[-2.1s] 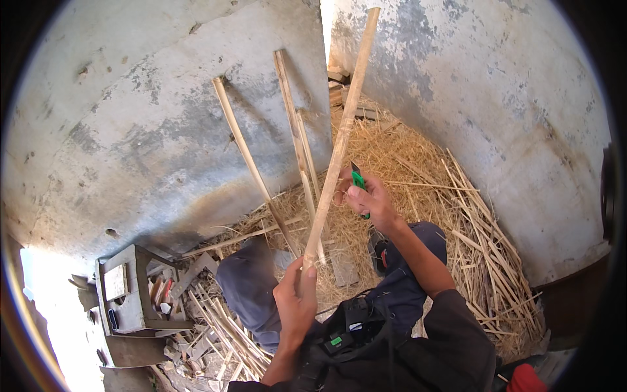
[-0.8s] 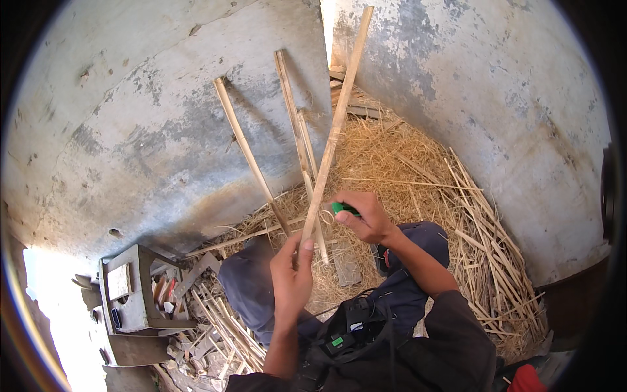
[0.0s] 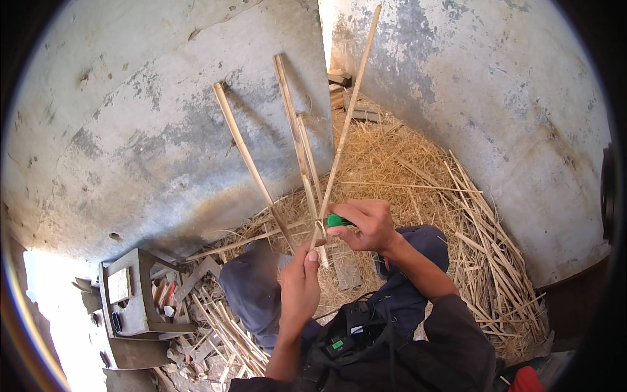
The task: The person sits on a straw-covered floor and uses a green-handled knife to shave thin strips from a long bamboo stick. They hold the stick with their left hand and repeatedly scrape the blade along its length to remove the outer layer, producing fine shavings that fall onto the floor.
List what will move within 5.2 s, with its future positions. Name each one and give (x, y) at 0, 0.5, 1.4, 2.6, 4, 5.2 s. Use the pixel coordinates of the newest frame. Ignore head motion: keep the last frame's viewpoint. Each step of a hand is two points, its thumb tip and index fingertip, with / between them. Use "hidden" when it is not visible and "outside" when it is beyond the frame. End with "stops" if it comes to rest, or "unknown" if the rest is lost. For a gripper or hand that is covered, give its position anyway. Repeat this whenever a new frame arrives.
long bamboo stick: (342, 143) (356, 172) (333, 150) (342, 186) (356, 174) (298, 141)
green-handled utility knife: (338, 220) (398, 150) (333, 229) (377, 152) (390, 152) (314, 232)
left hand: (312, 253)/(319, 241) (316, 273)/(321, 261) (307, 259)/(309, 243) (310, 289)/(310, 276) (314, 284)/(318, 274) (288, 254)/(288, 240)
right hand: (326, 232)/(333, 211) (386, 144)/(388, 143) (325, 241)/(329, 224) (367, 148)/(372, 142) (376, 134)/(370, 140) (309, 245)/(310, 225)

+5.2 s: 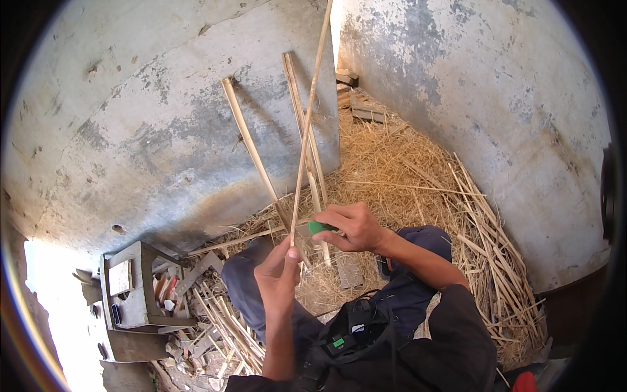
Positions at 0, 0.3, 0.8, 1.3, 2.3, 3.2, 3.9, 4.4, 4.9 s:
long bamboo stick: (306, 137) (316, 141) (319, 143) (319, 148) (310, 154) (309, 152) (327, 168) (308, 158) (308, 152)
green-handled utility knife: (319, 227) (323, 226) (328, 218) (332, 209) (325, 231) (321, 230) (356, 169) (347, 195) (317, 236)
left hand: (293, 249)/(293, 235) (303, 249)/(297, 234) (305, 251)/(297, 234) (305, 257)/(297, 241) (297, 261)/(308, 278) (300, 259)/(295, 243) (306, 269)/(302, 253) (296, 262)/(309, 275) (295, 259)/(306, 270)
right hand: (314, 240)/(316, 221) (317, 238)/(319, 219) (321, 231)/(323, 213) (324, 220)/(326, 204) (320, 243)/(324, 224) (316, 242)/(319, 224) (341, 172)/(349, 163) (336, 204)/(341, 192) (314, 248)/(316, 230)

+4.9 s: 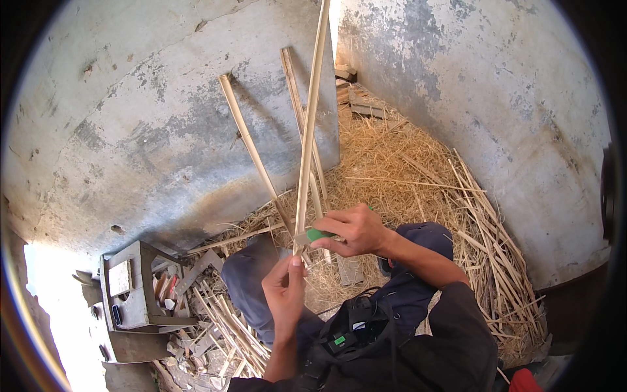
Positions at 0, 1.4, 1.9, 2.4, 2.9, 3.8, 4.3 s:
long bamboo stick: (308, 149) (306, 149) (307, 153) (307, 160) (321, 181) (327, 196) (324, 194)
green-handled utility knife: (317, 234) (320, 217) (322, 209) (323, 204) (346, 163) (366, 108) (413, 100)
left hand: (296, 258)/(307, 269) (295, 264)/(296, 255) (296, 269)/(296, 259) (294, 275)/(294, 266) (299, 286)/(300, 280) (299, 303)/(301, 296) (293, 304)/(301, 307)
right hand: (314, 247)/(317, 228) (314, 226)/(321, 210) (316, 218)/(323, 203) (316, 212)/(323, 198) (334, 170)/(341, 160) (357, 104)/(361, 101) (398, 94)/(401, 97)

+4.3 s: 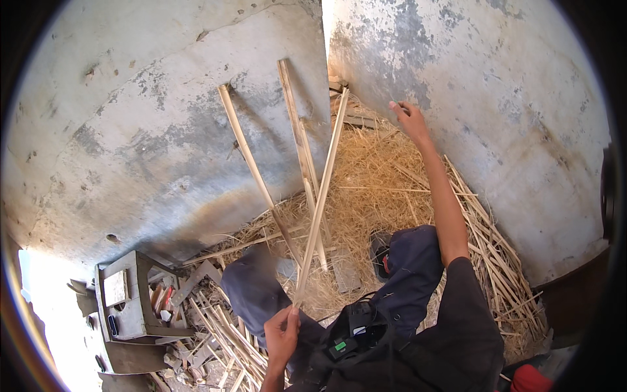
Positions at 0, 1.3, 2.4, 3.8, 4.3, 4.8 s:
long bamboo stick: (321, 201) (328, 218) (255, 228) (303, 149) (311, 159) (288, 158)
green-handled utility knife: (405, 109) (392, 124) (442, 123) (321, 235) (338, 189) (322, 228)
left hand: (295, 310)/(302, 313) (276, 313)/(273, 303) (231, 320)/(227, 315) (297, 259)/(291, 243) (307, 266)/(305, 251) (290, 259)/(294, 244)
right hand: (391, 103)/(393, 107) (377, 131)/(382, 133) (438, 110)/(435, 107) (315, 250)/(314, 227) (325, 200)/(329, 183) (317, 242)/(317, 217)

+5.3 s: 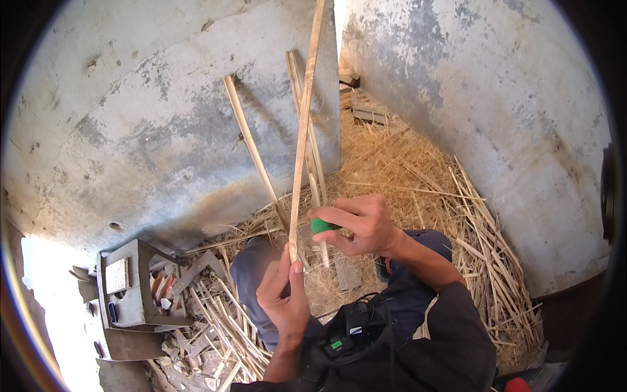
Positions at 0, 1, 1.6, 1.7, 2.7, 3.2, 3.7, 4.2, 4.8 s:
long bamboo stick: (301, 152) (336, 158) (338, 140) (338, 142) (334, 171) (333, 185) (334, 210) (322, 193) (348, 186)
green-handled utility knife: (322, 225) (353, 191) (346, 202) (347, 203) (370, 150) (379, 125) (425, 112) (399, 144) (379, 159)
left hand: (297, 264)/(288, 244) (304, 283)/(290, 255) (316, 248)/(308, 224) (317, 250)/(309, 226) (305, 277)/(303, 261) (301, 286)/(301, 271) (298, 303)/(300, 290) (297, 277)/(309, 270) (317, 276)/(326, 266)
right hand: (315, 239)/(317, 215) (336, 202)/(344, 182) (333, 214)/(341, 191) (334, 216)/(343, 191) (356, 151)/(362, 141) (367, 124)/(371, 120) (410, 103)/(411, 111) (387, 126)/(379, 124) (354, 157)/(351, 152)

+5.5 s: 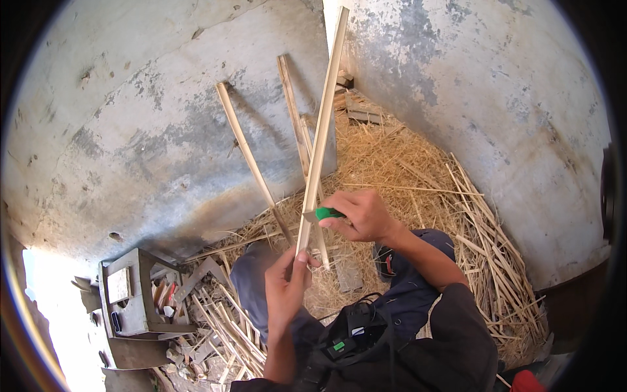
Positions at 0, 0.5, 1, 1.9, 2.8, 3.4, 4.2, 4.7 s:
long bamboo stick: (318, 152) (316, 146) (317, 148) (333, 177) (344, 206) (347, 187) (301, 152) (307, 152)
green-handled utility knife: (327, 213) (324, 217) (326, 214) (358, 168) (418, 127) (383, 159) (326, 230) (323, 233)
left hand: (304, 255)/(309, 241) (303, 252)/(308, 237) (304, 254)/(310, 250) (311, 277)/(312, 271) (309, 305)/(314, 299) (310, 287)/(313, 274) (290, 269)/(302, 257) (291, 269)/(306, 258)
right hand: (322, 223)/(326, 206) (317, 229)/(324, 210) (319, 226)/(329, 208) (346, 173)/(354, 162) (404, 115)/(403, 120) (366, 146)/(360, 154) (320, 241)/(325, 221) (316, 246)/(321, 222)

